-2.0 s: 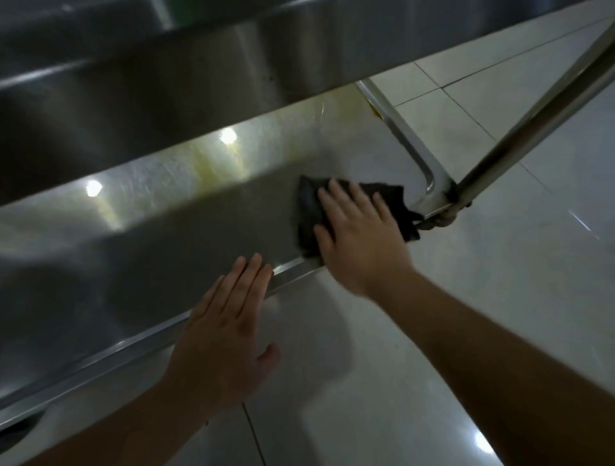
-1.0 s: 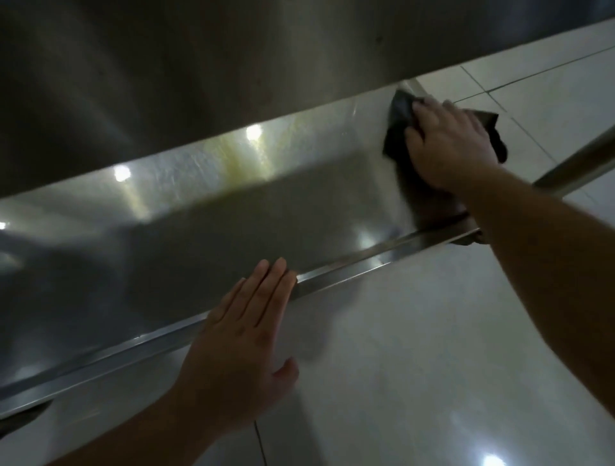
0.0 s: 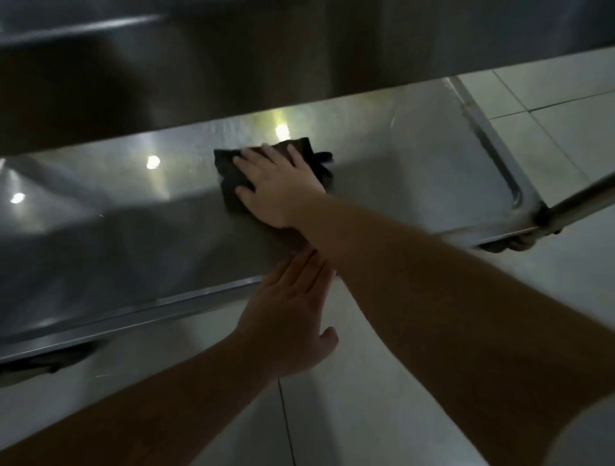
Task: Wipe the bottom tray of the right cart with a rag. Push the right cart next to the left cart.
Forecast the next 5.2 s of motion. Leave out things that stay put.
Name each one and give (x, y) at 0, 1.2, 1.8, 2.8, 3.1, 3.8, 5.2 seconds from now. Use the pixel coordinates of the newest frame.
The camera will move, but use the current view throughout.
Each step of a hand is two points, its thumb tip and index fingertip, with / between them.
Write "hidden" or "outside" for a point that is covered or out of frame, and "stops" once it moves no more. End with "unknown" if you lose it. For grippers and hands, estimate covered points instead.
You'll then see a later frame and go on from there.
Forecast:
dark cleaning rag: (271, 174) (333, 140) (356, 147) (7, 224) (60, 220) (149, 323) hidden
left hand: (339, 325)/(332, 249) (109, 318)/(95, 278) (111, 318)/(98, 278) outside (7, 337)/(1, 299) (27, 365)/(11, 311) unknown
right hand: (240, 187)/(239, 157) (300, 136)/(314, 132) (327, 139)/(356, 129) outside (13, 239)/(23, 205) (159, 344)/(108, 316) unknown

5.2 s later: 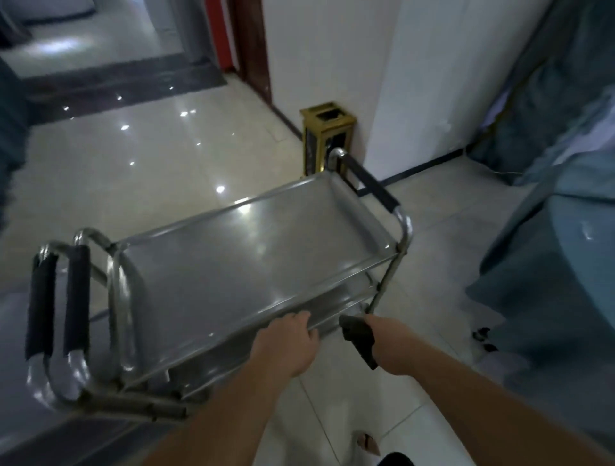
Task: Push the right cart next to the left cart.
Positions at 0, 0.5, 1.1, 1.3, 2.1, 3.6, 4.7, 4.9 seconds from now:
dark cleaning rag: (359, 336) (522, 275) (546, 194) (529, 163) (413, 95) (229, 120) (234, 175) (238, 179)
left hand: (315, 327)/(309, 310) (466, 263)/(451, 263) (506, 185)/(491, 182) (490, 155)/(477, 155) (386, 96)/(376, 105) (252, 133)/(255, 146) (262, 152)/(270, 161) (269, 155)/(276, 164)
right hand: (367, 344)/(359, 334) (533, 279)/(520, 270) (556, 197)/(545, 191) (539, 167)/(530, 163) (419, 93)/(410, 95) (229, 118)/(228, 119) (225, 171)/(232, 177) (231, 176)/(237, 181)

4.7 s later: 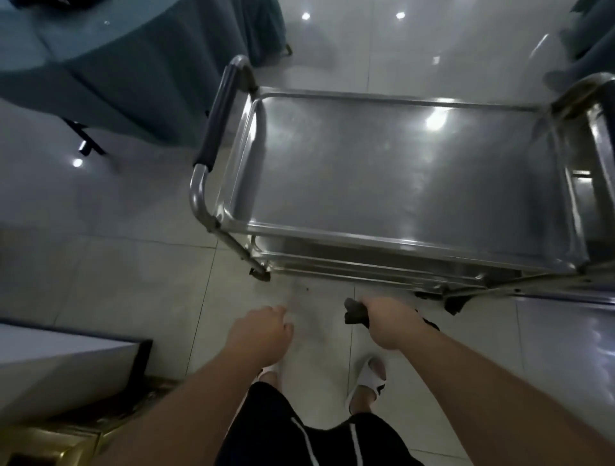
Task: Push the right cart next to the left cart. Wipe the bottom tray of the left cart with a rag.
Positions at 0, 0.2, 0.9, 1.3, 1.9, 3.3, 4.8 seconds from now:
dark cleaning rag: (360, 313) (351, 320) (329, 308) (328, 284) (303, 259) (279, 257) (285, 267)
left hand: (289, 320)/(282, 310) (273, 329)/(267, 320) (297, 307)/(293, 301) (310, 284)/(307, 278) (284, 281)/(284, 273) (263, 264)/(261, 267) (262, 263)/(262, 266)
right hand: (374, 325)/(364, 314) (362, 331)/(354, 321) (335, 313)/(330, 309) (327, 282)/(328, 285) (306, 262)/(301, 253) (276, 265)/(269, 255) (277, 277)/(274, 265)

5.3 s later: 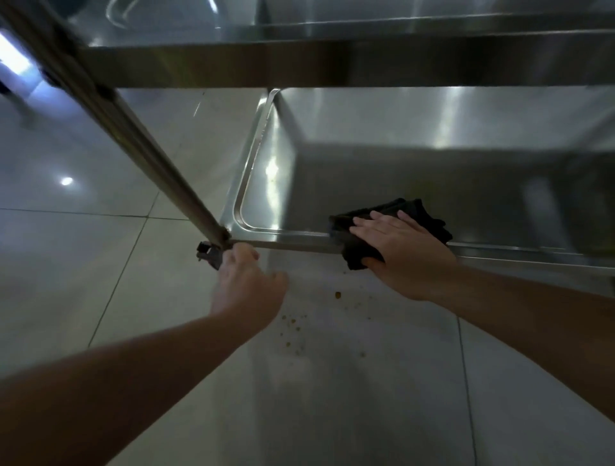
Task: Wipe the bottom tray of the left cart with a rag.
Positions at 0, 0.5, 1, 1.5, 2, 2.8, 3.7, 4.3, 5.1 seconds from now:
dark cleaning rag: (386, 232) (522, 244) outside outside outside outside outside outside outside
left hand: (279, 272)/(258, 256) (408, 274)/(407, 219) (499, 290)/(506, 230) (586, 314)/(588, 248) (566, 319)/(580, 251) (573, 325)/(583, 253) (573, 325)/(589, 251) (581, 319)/(606, 246) (386, 228)/(360, 197)
right hand: (364, 253)/(350, 221) (497, 264)/(482, 229) outside outside outside outside outside outside outside

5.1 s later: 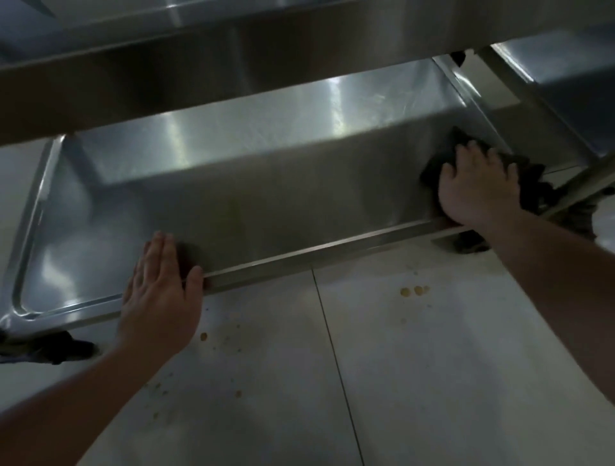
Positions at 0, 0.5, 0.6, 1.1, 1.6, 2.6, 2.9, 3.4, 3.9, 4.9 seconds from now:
dark cleaning rag: (476, 173) (431, 160) (440, 139) (297, 203) (203, 200) (243, 206) (198, 241) (350, 211) (478, 159) (397, 240)
left hand: (195, 265)/(166, 237) (182, 261)/(152, 236) (182, 261)/(151, 235) (174, 264)/(152, 235) (114, 271)/(96, 241) (75, 279)/(67, 255) (90, 279)/(69, 252) (210, 240)/(197, 206) (322, 223)/(305, 189) (327, 241)/(309, 207)
right hand: (445, 165)/(458, 150) (398, 152)/(408, 142) (417, 128)/(434, 124) (279, 222)/(272, 200) (172, 220)/(169, 196) (221, 220)/(217, 197) (165, 256)/(167, 229) (326, 225)/(318, 195) (447, 160)/(446, 139) (395, 265)/(360, 229)

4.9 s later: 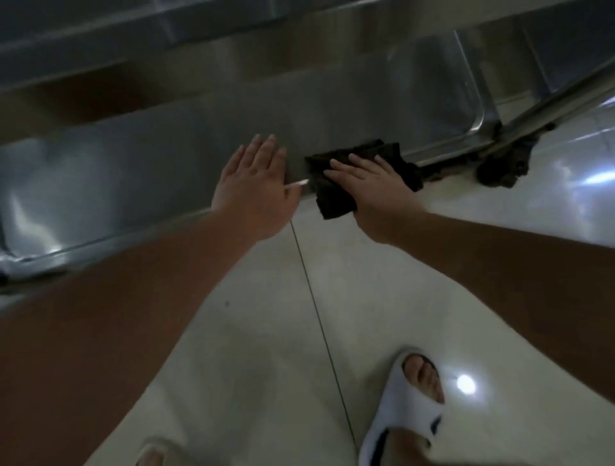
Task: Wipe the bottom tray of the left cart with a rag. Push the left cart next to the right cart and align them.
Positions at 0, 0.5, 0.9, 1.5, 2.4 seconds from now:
dark cleaning rag: (358, 176) outside hidden hidden hidden
left hand: (295, 179)/(277, 144) outside/(262, 372) unknown
right hand: (356, 199)/(326, 166) outside/(419, 457) unknown

